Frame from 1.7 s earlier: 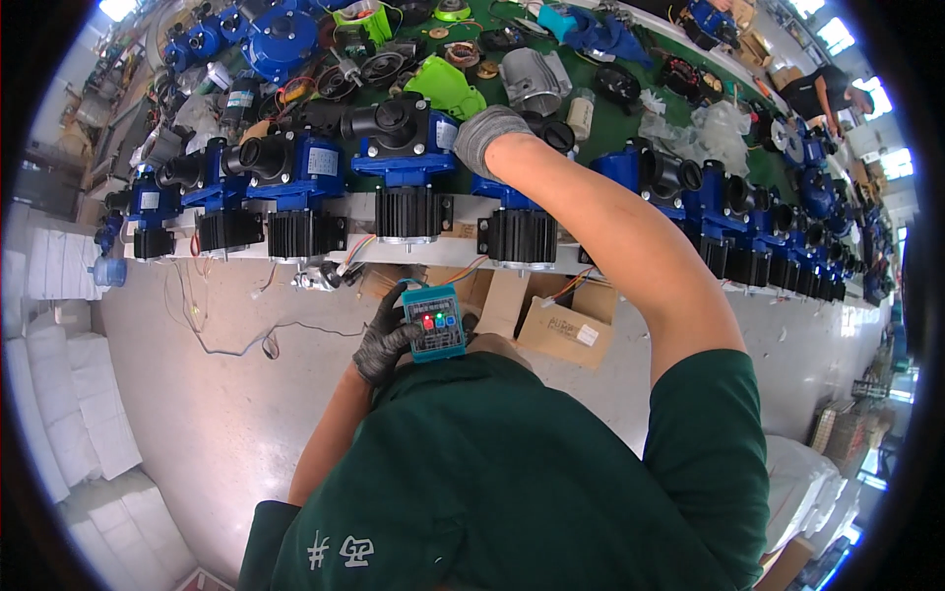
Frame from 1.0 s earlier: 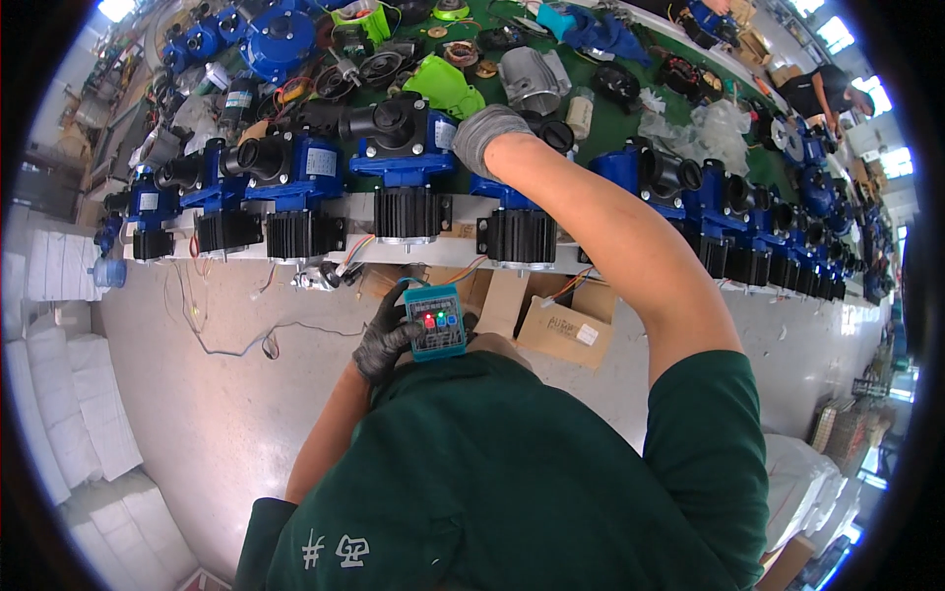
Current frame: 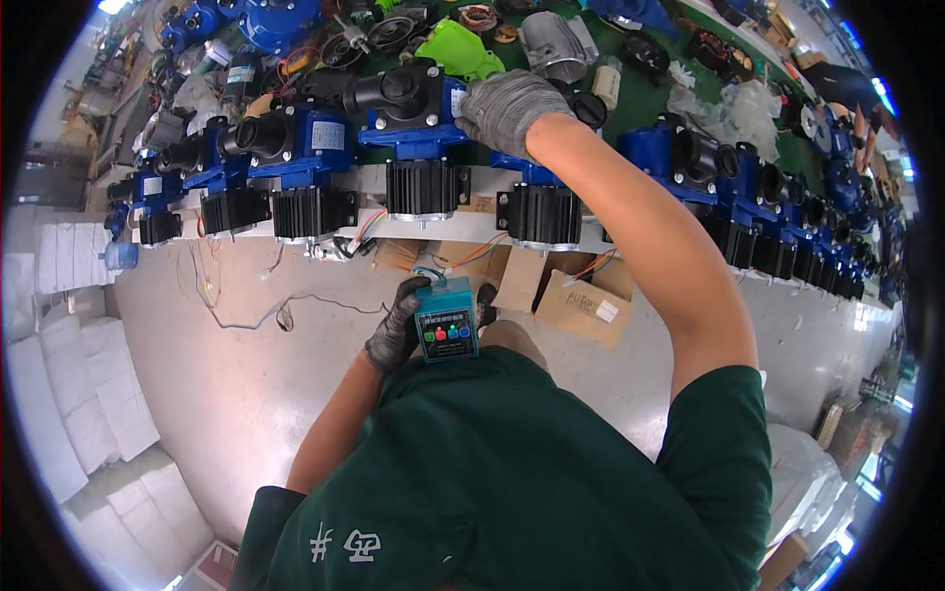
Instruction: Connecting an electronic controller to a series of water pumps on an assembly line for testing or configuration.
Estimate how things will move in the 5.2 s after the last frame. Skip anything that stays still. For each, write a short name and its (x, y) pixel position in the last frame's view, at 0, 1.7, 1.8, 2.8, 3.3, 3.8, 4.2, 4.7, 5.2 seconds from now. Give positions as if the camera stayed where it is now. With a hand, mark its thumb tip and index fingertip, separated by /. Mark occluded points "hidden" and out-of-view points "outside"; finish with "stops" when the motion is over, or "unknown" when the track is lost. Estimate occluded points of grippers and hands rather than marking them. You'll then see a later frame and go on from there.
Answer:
left hand: (416, 298)/(435, 276) (424, 275)/(434, 272) stops
right hand: (477, 120)/(489, 115) (447, 267)/(438, 273) (444, 267)/(435, 273) (440, 264)/(435, 270) (441, 261)/(433, 268) (442, 257)/(423, 278) stops

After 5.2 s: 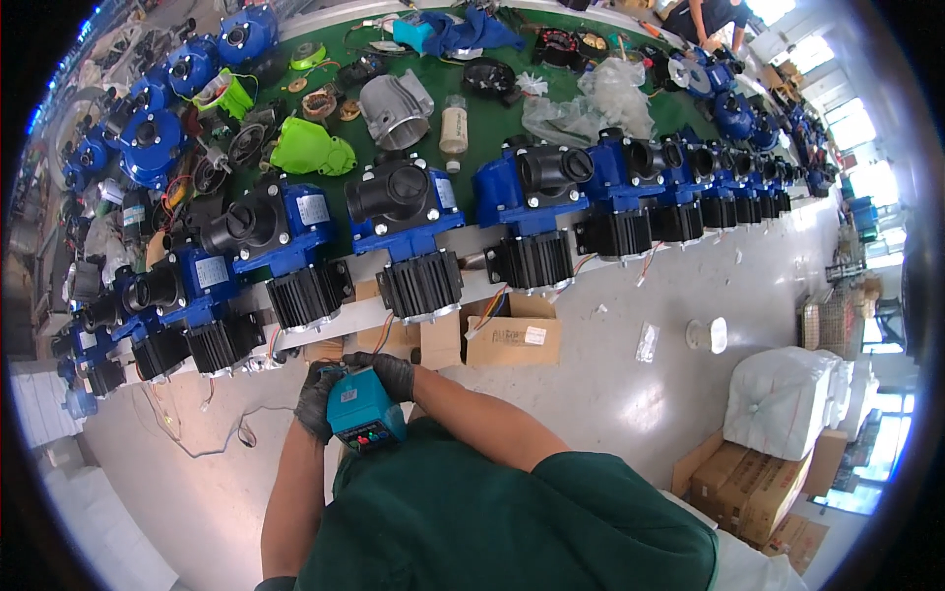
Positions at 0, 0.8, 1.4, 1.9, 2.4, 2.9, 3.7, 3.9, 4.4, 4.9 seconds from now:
teal electronic controller: (363, 409) (372, 403) (368, 405) (367, 404) (367, 404) (365, 403) (369, 412) (373, 417) (384, 405) (388, 412)
left hand: (340, 372)/(337, 365) (347, 368)/(343, 360) (343, 371)/(339, 364) (341, 370)/(336, 363) (342, 371)/(336, 362) (341, 368)/(334, 360) (338, 380)/(338, 374) (343, 381)/(343, 374) (354, 359)/(357, 354) (370, 427)/(363, 368)
right hand: (346, 354)/(337, 372) (352, 354)/(345, 370) (347, 353)/(341, 370) (346, 353)/(340, 371) (344, 350)/(337, 369) (341, 350)/(334, 362) (357, 348)/(355, 363) (369, 376)/(363, 375) (392, 381)/(380, 358) (403, 370)/(390, 363)

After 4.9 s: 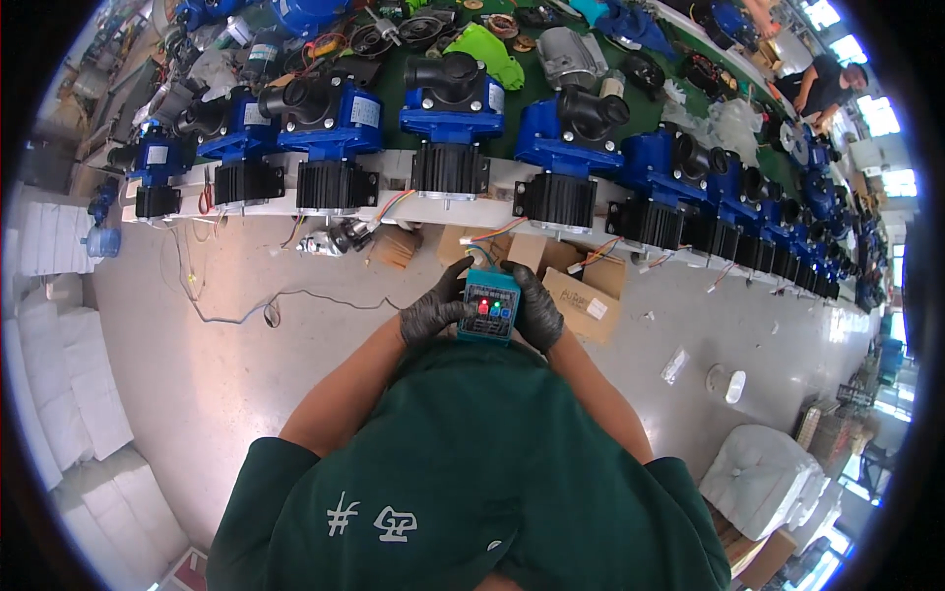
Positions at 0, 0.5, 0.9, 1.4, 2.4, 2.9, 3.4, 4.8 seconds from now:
teal electronic controller: (487, 306) (483, 316) (483, 322) (486, 331) (509, 324) (519, 325) (511, 335) (549, 340)
left hand: (476, 309)/(476, 258) (469, 321)/(471, 270) (481, 325)/(472, 274) (485, 335)/(478, 283) (509, 332)/(495, 279) (509, 324)/(497, 282) (482, 251)/(509, 261) (540, 290)/(539, 281)
right hand: (525, 267)/(496, 265) (515, 275)/(492, 277) (513, 282)/(493, 281) (519, 290)/(498, 289) (539, 283)/(511, 284) (550, 284)/(522, 284) (530, 334)/(526, 304) (563, 254)/(560, 260)

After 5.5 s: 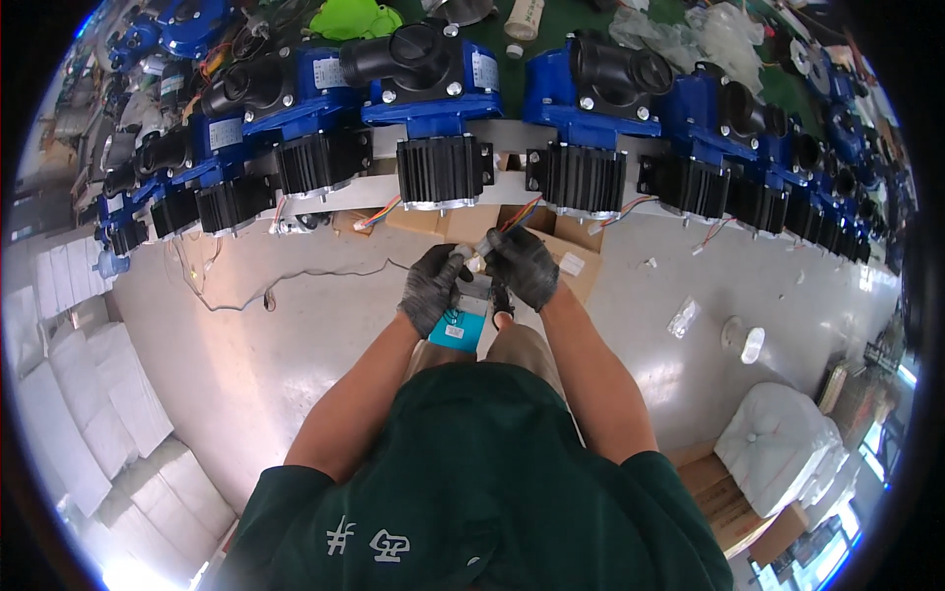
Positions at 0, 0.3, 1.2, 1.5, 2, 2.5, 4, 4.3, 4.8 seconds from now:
teal electronic controller: (459, 321) (453, 320) (451, 313) (453, 310) (462, 319) (467, 319) (464, 316) (465, 320) (478, 311)
left hand: (462, 256)/(467, 250) (456, 254)/(461, 252) (467, 241)/(472, 254) (471, 242)/(472, 256) (478, 248)/(477, 257) (482, 249)/(479, 257) (492, 245)/(484, 256) (485, 245)/(481, 258) (468, 227)/(474, 243)
right hand: (491, 236)/(489, 240) (490, 231)/(489, 237) (487, 261)/(486, 241) (484, 259)/(484, 244) (493, 246)/(490, 231) (493, 244)/(488, 250) (501, 238)/(494, 247) (500, 232)/(485, 241) (498, 307)/(494, 269)

